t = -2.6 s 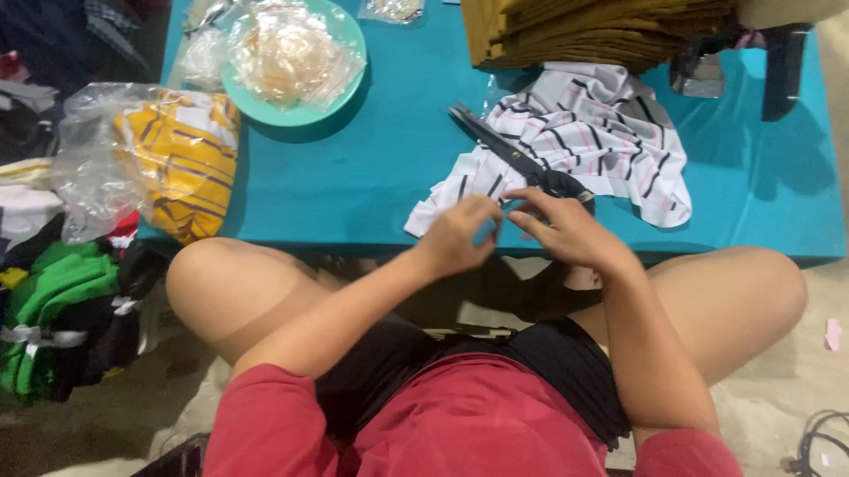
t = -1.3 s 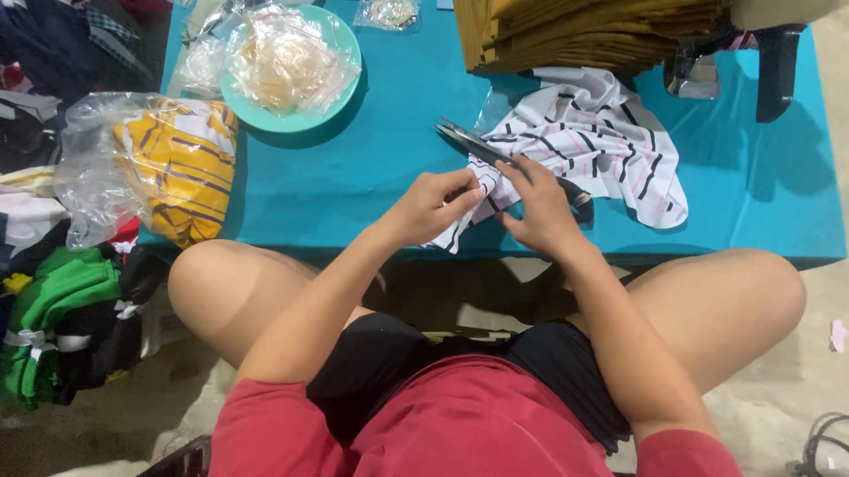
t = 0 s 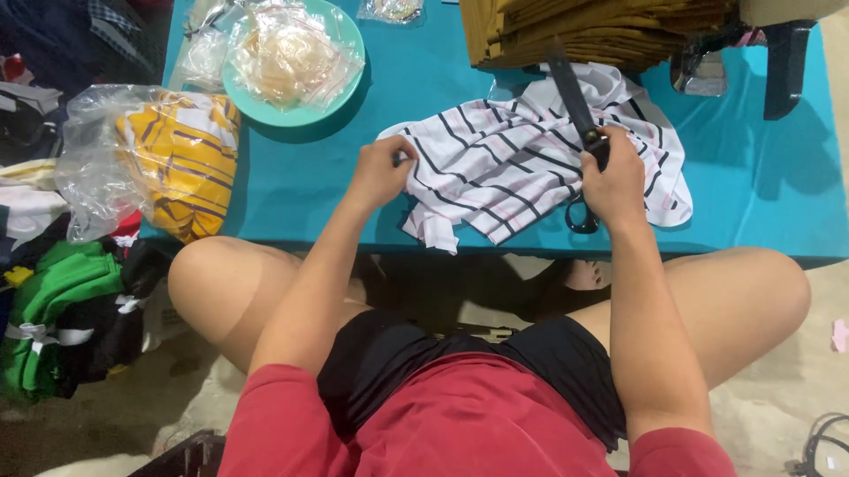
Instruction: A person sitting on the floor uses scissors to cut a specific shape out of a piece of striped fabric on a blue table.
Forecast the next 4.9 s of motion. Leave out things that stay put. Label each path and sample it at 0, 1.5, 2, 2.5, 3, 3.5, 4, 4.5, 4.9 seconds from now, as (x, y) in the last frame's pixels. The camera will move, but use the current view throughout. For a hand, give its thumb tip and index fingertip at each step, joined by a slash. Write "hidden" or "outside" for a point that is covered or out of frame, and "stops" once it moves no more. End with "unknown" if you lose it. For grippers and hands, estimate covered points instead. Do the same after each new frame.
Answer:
large black scissors: (589, 135) (584, 163) stops
large white striped fabric: (531, 162) (565, 144) stops
narrow white fabric strip with black stripe: hidden (437, 200) (469, 209) (461, 210) (464, 216) (435, 170) (466, 193) (481, 210) (497, 246)
left hand: (408, 162)/(416, 155) (381, 115)/(383, 117) (460, 216)/(457, 167) (444, 169)/(453, 160) (476, 198)/(464, 182) (379, 121)/(377, 115) (399, 184)/(416, 154) (458, 218)/(460, 155) (472, 246)/(478, 242)
right hand: (586, 153)/(599, 131) (452, 237)/(447, 240) (487, 228)/(473, 187) (466, 233)/(464, 192) (445, 233)/(437, 186) (476, 231)/(477, 224) (514, 213)/(512, 207) (507, 210)/(496, 212) (532, 237)/(515, 237)

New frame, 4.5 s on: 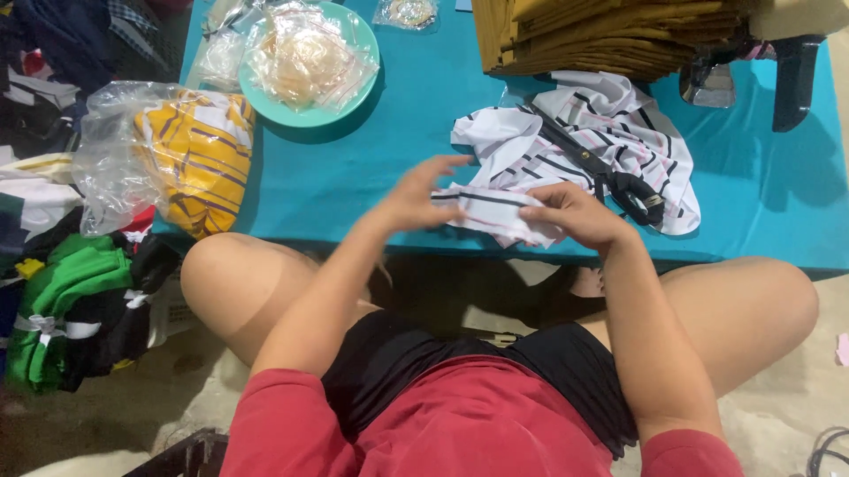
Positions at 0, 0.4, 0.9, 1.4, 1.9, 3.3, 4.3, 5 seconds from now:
narrow white fabric strip with black stripe: (491, 212) (507, 247) (494, 193) (490, 217) (480, 216) (479, 200) (487, 194) (477, 134)
left hand: (468, 220)/(471, 158) (482, 247)/(488, 243) (429, 182)/(429, 189) (483, 211)/(475, 199) (507, 246)/(510, 241) (462, 185)/(453, 176) (473, 202)/(478, 191) (391, 136)/(394, 130)
right hand: (517, 213)/(506, 214) (542, 239)/(525, 239) (559, 209)/(555, 204) (499, 195)/(492, 206) (487, 203)/(480, 218) (492, 210)/(492, 207) (491, 202)/(485, 193) (471, 141)/(471, 131)

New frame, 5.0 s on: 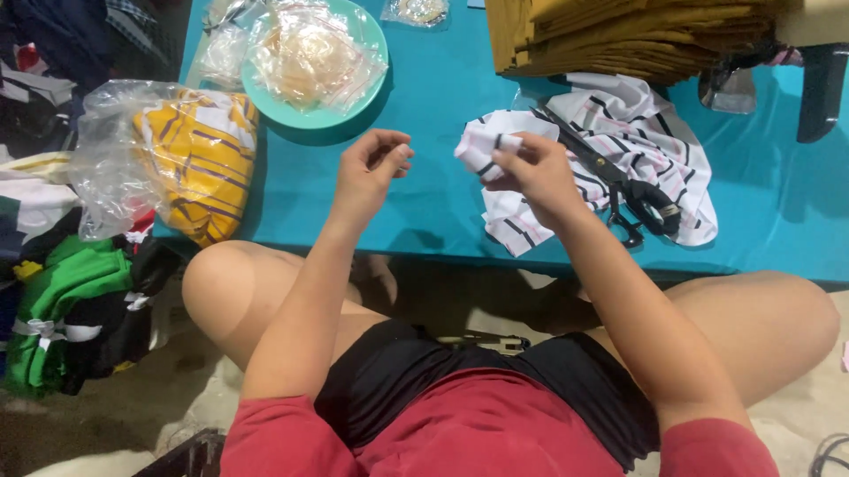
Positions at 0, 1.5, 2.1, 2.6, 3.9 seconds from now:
large black scissors: (612, 175) (612, 175) (610, 171) (610, 165) (659, 166)
large white striped fabric: (593, 154) (593, 154) (598, 159) (570, 166) (547, 162)
left hand: (406, 146)/(409, 139) (455, 189)/(459, 193) (551, 193)/(552, 185) (430, 182)/(434, 177) (467, 167)/(461, 119)
right hand: (490, 153)/(489, 142) (560, 195)/(558, 178) (604, 188)/(621, 163) (607, 179)/(617, 159) (529, 219)/(521, 190)

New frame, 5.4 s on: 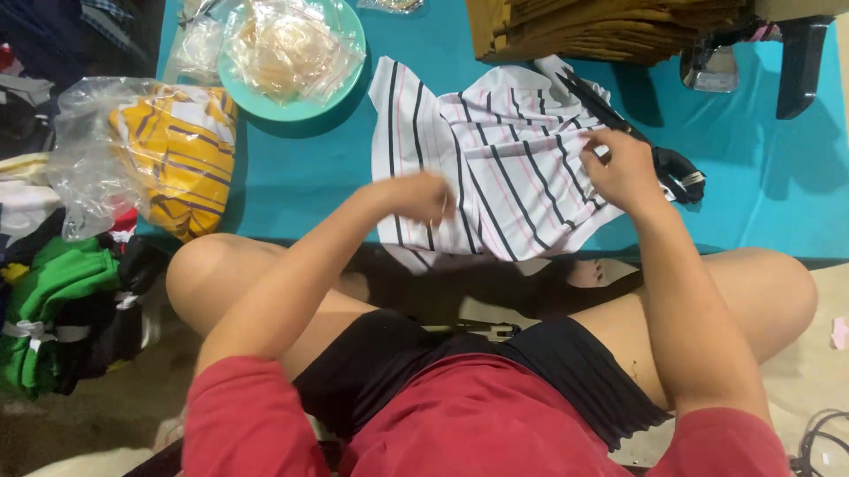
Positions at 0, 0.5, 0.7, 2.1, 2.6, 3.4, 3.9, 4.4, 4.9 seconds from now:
large black scissors: (631, 138) (631, 138) (631, 138) (631, 138) (631, 138) (642, 149) (659, 136) (613, 146) (430, 213)
large white striped fabric: (497, 170) (506, 171) (517, 159) (523, 97) (509, 125) (516, 132) (517, 132) (528, 136) (533, 140)
left hand: (442, 221)/(444, 217) (478, 106)/(470, 106) (552, 91)/(570, 78) (418, 94)/(416, 104) (403, 167)/(390, 161) (439, 183)/(448, 181) (437, 190)/(445, 184) (449, 216)/(453, 198) (430, 167)/(434, 166)
right hand: (584, 154)/(579, 135) (587, 136)/(587, 133) (626, 125)/(632, 122) (552, 166)/(549, 162) (578, 171)/(576, 158) (640, 171)/(652, 138) (657, 154)/(683, 142) (614, 165)/(608, 165) (446, 236)/(433, 232)

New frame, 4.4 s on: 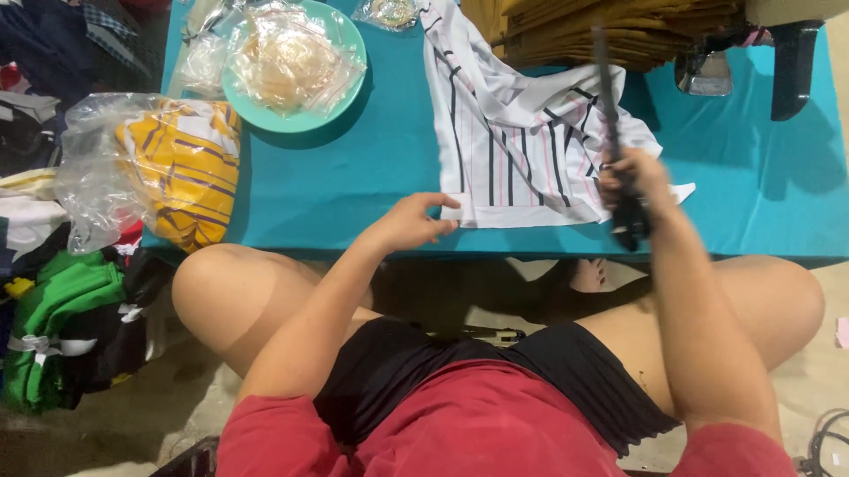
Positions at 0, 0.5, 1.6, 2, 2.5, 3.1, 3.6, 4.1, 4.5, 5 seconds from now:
large black scissors: (614, 152) (406, 225) (449, 243) (593, 133) (594, 149) (633, 147) (574, 141) (712, 96) (654, 113) (641, 109)
large white striped fabric: (531, 143) (536, 147) (536, 147) (525, 144) (512, 143) (522, 149) (497, 135) (534, 171) (544, 171) (538, 174)
left hand: (454, 223)/(457, 205) (435, 174)/(439, 174) (427, 162)/(438, 176) (464, 200)/(449, 205) (410, 185)/(420, 159) (402, 202)/(436, 198) (380, 200)/(408, 201) (435, 280)/(454, 286) (467, 214)/(470, 209) (439, 84)/(438, 89)
right hand: (615, 171)/(609, 171) (451, 242)/(438, 238) (466, 256)/(476, 217) (605, 185)/(629, 152) (614, 199)/(629, 168) (646, 192)/(663, 151) (600, 182)/(612, 151) (709, 164)/(740, 122) (632, 168)/(665, 132) (611, 176)/(643, 138)

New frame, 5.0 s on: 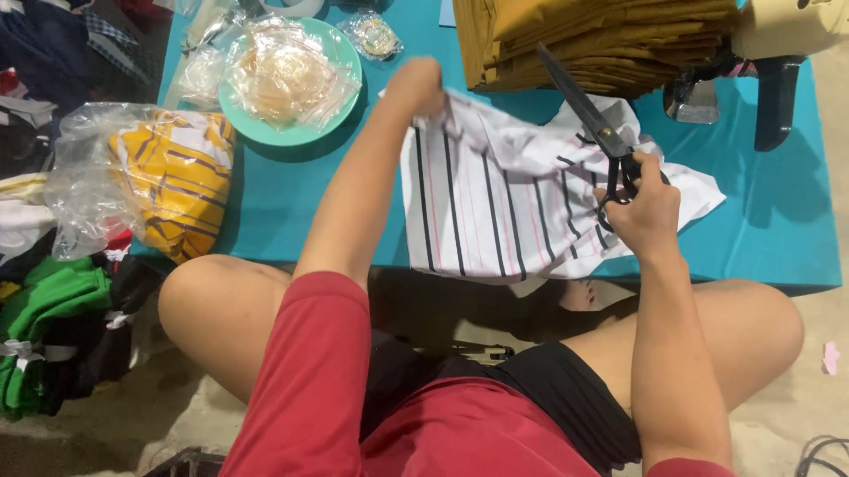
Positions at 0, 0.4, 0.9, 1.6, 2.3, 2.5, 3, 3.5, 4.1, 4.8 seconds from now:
large black scissors: (609, 139) (583, 149) (562, 154) (583, 158) (607, 153) (571, 168) (462, 267) (451, 279) (445, 259) (448, 265)
large white striped fabric: (528, 188) (514, 146) (515, 144) (500, 144) (509, 154) stops
left hand: (433, 96)/(431, 101) (396, 107)/(399, 106) (403, 125)/(392, 123) (386, 163)/(405, 165) (427, 207)/(442, 193) (420, 211)/(434, 181) (416, 188)/(421, 160) (435, 194)/(432, 159) (434, 204)/(427, 152) (437, 217)/(432, 158)
right hand: (598, 193)/(630, 158) (578, 201)/(603, 171) (566, 201)/(587, 171) (605, 209)/(609, 171) (581, 206)/(625, 171) (542, 223)/(549, 197) (473, 327)/(458, 291) (468, 330)/(443, 306) (443, 306)/(437, 288) (440, 315)/(438, 291)

